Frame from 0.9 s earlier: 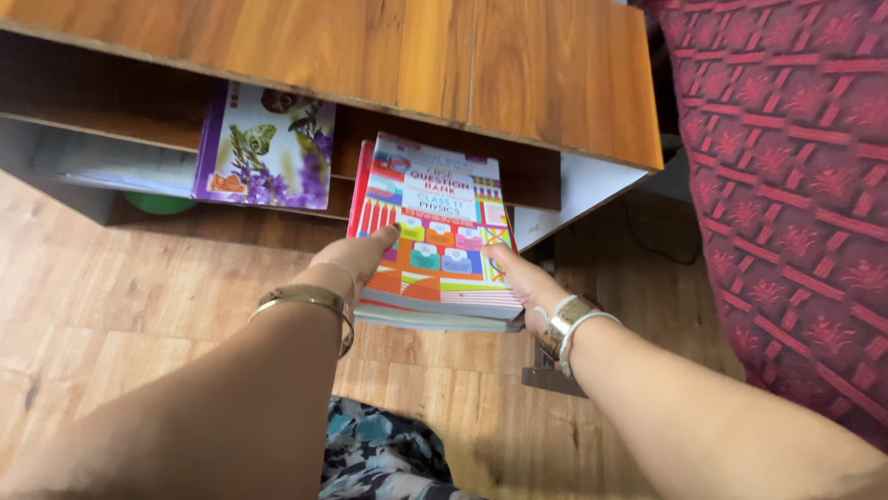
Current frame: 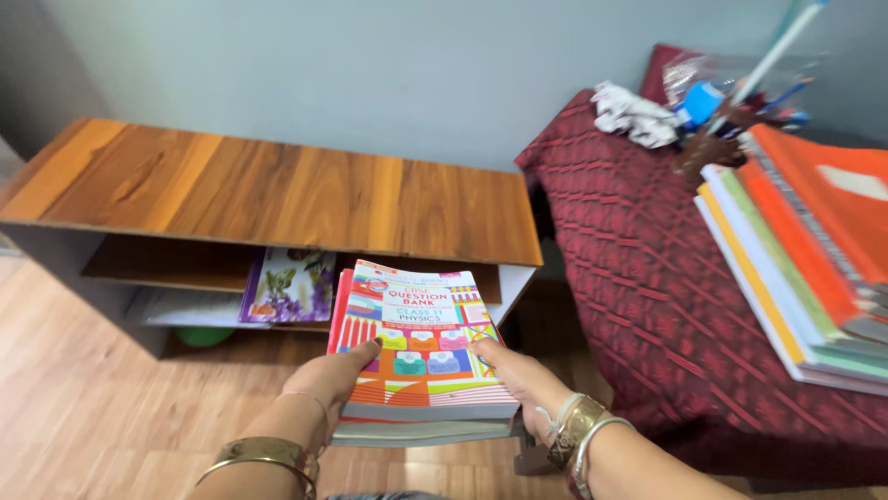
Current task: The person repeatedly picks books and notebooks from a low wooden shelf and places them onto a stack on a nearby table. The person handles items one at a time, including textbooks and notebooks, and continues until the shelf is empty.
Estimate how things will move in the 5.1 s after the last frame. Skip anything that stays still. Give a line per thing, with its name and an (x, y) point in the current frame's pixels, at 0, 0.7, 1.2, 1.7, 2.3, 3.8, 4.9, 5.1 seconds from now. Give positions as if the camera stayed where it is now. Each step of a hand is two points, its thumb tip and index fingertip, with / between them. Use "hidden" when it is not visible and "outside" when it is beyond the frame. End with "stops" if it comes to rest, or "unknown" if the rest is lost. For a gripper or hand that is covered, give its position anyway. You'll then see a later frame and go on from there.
stack of textbooks with colorful Physics Question Bank cover: (418, 349) (632, 478) outside outside outside outside outside outside
left hand: (380, 338)/(386, 349) (480, 343)/(473, 349) outside outside outside outside outside outside
right hand: (475, 344)/(459, 366) (708, 396)/(643, 409) outside outside outside outside outside outside

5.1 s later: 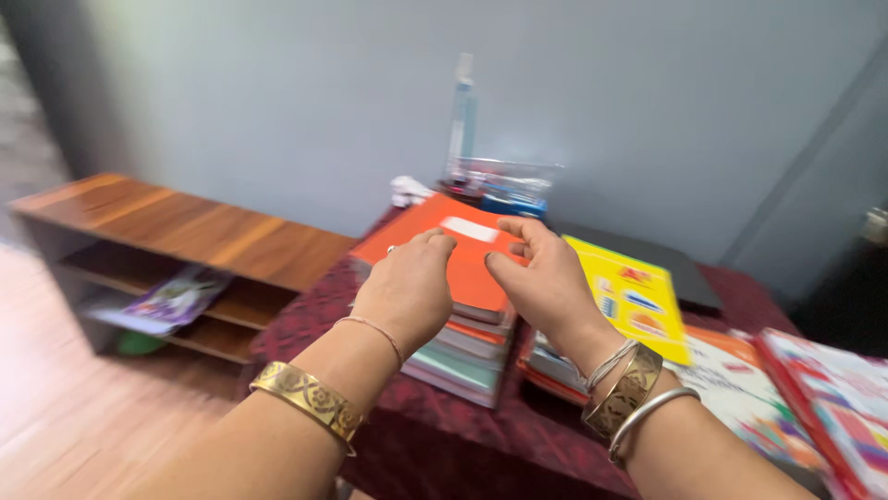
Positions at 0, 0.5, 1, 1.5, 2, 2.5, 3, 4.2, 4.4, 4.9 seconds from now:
purple floral notebooks: (175, 299) (175, 299) (175, 299) (175, 299) (175, 299) (175, 299) (178, 295) (198, 340) (179, 347) (141, 311)
left hand: (434, 271)/(446, 247) (154, 219)/(173, 203) (59, 192)/(74, 179) outside (10, 156)/(21, 151) (42, 180)/(54, 177) (119, 269)/(124, 272) (108, 360)/(117, 355) (86, 356)/(91, 357) (49, 287)/(55, 294)
right hand: (492, 258)/(505, 224) (199, 199)/(220, 167) (124, 201)/(151, 177) (53, 198)/(97, 184) (69, 198)/(119, 199) (115, 221)/(146, 229) (171, 290)/(178, 305) (183, 346)/(187, 344) (172, 346)/(176, 346) (129, 308)/(134, 307)

